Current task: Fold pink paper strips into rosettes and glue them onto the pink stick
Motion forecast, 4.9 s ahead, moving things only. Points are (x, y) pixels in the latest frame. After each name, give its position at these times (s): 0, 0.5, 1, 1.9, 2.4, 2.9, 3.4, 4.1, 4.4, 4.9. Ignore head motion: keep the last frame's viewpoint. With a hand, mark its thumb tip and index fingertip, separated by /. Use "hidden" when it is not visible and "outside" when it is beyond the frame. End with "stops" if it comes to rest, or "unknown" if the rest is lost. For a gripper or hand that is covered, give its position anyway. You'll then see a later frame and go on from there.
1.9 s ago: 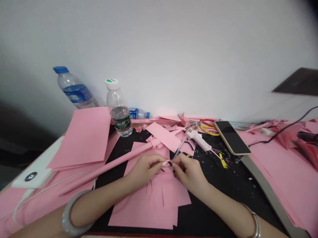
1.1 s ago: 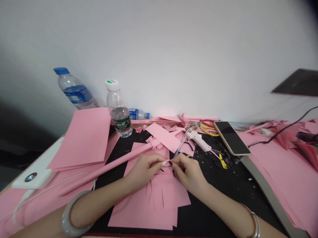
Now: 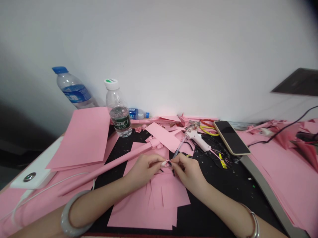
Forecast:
small pink paper rosette: (167, 162) (167, 162) (167, 161) (167, 161) (165, 158) (153, 140) (138, 135) hidden hidden hidden
small pink paper square: (175, 190) (175, 190) (175, 190) (175, 190) (175, 190) (175, 190) (175, 190) (175, 190) (175, 191) (174, 175)
left hand: (166, 163)/(170, 166) (166, 164)/(171, 166) (166, 163)/(172, 165) (166, 163)/(171, 165) (164, 157)/(168, 158) (151, 139)/(154, 140) (137, 133)/(141, 135) unknown
right hand: (173, 162)/(172, 167) (173, 163)/(172, 168) (174, 163)/(172, 168) (173, 163)/(172, 168) (175, 161)/(172, 163) (179, 157)/(177, 165) (178, 157)/(176, 163) (178, 158)/(177, 165) (171, 195)/(176, 175) (174, 162)/(183, 166)

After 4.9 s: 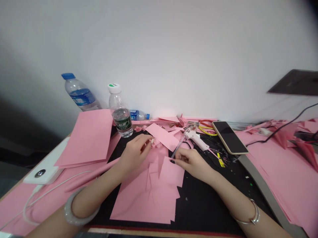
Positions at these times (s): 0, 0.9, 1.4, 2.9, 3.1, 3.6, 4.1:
small pink paper square: (172, 172) (170, 168) (170, 168) (167, 155) (166, 152) (167, 155) (164, 159)
left hand: (150, 142)/(153, 140) (142, 133)/(145, 135) (142, 136)/(147, 139) (151, 142)/(154, 136) (163, 150)/(167, 143) (165, 153)/(171, 153) (161, 148)/(168, 148)
right hand: (173, 160)/(182, 164) (174, 157)/(181, 162) (174, 157)/(180, 162) (175, 152)/(178, 151) (175, 152)/(173, 148) (179, 154)/(173, 150) (176, 162)/(163, 154)

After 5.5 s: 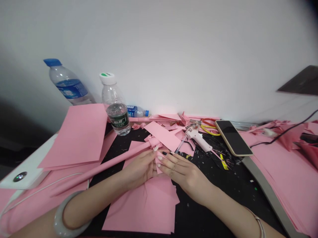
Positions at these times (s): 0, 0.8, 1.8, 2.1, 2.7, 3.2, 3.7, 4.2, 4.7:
small pink paper square: (159, 164) (159, 164) (164, 166) (165, 169) (165, 168) (164, 170) (164, 171) (164, 173) (165, 170)
left hand: (161, 151)/(167, 153) (162, 151)/(166, 154) (162, 152)/(172, 150) (164, 157)/(174, 153) (166, 157)/(172, 157) (164, 155)/(169, 162) (165, 157)/(168, 160) (164, 160)/(166, 161) (159, 159)/(161, 161)
right hand: (171, 173)/(157, 166) (170, 174)/(157, 167) (179, 164)/(176, 162) (166, 170)/(169, 174) (165, 169)/(168, 177) (164, 171)/(168, 178) (165, 173)/(168, 180) (166, 175)/(170, 181) (166, 170)/(172, 178)

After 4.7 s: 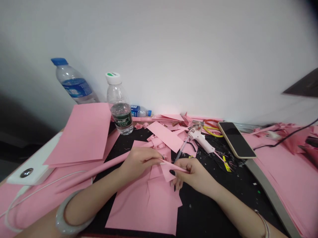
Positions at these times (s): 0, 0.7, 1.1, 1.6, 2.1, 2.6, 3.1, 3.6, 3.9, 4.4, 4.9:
small pink paper square: (168, 170) (170, 170) (171, 172) (172, 171) (172, 169) (172, 169) (172, 170) (172, 167) (171, 168) (169, 176) (169, 180)
left hand: (162, 159)/(164, 161) (161, 157)/(159, 167) (164, 166)/(159, 176) (164, 164)/(162, 167) (162, 160)/(161, 168) (164, 157)/(158, 168) (166, 163)/(161, 168) (158, 150)/(156, 160) (158, 150)/(157, 161) (168, 171)/(166, 179) (165, 173)/(160, 183)
right hand: (169, 170)/(175, 178) (176, 172)/(171, 170) (176, 175)/(167, 172) (178, 174)/(171, 172) (179, 171)/(172, 171) (178, 172)/(172, 171) (179, 173)/(172, 172) (179, 171)/(172, 170) (179, 172)/(172, 171) (173, 176)/(172, 175) (172, 173)/(176, 181)

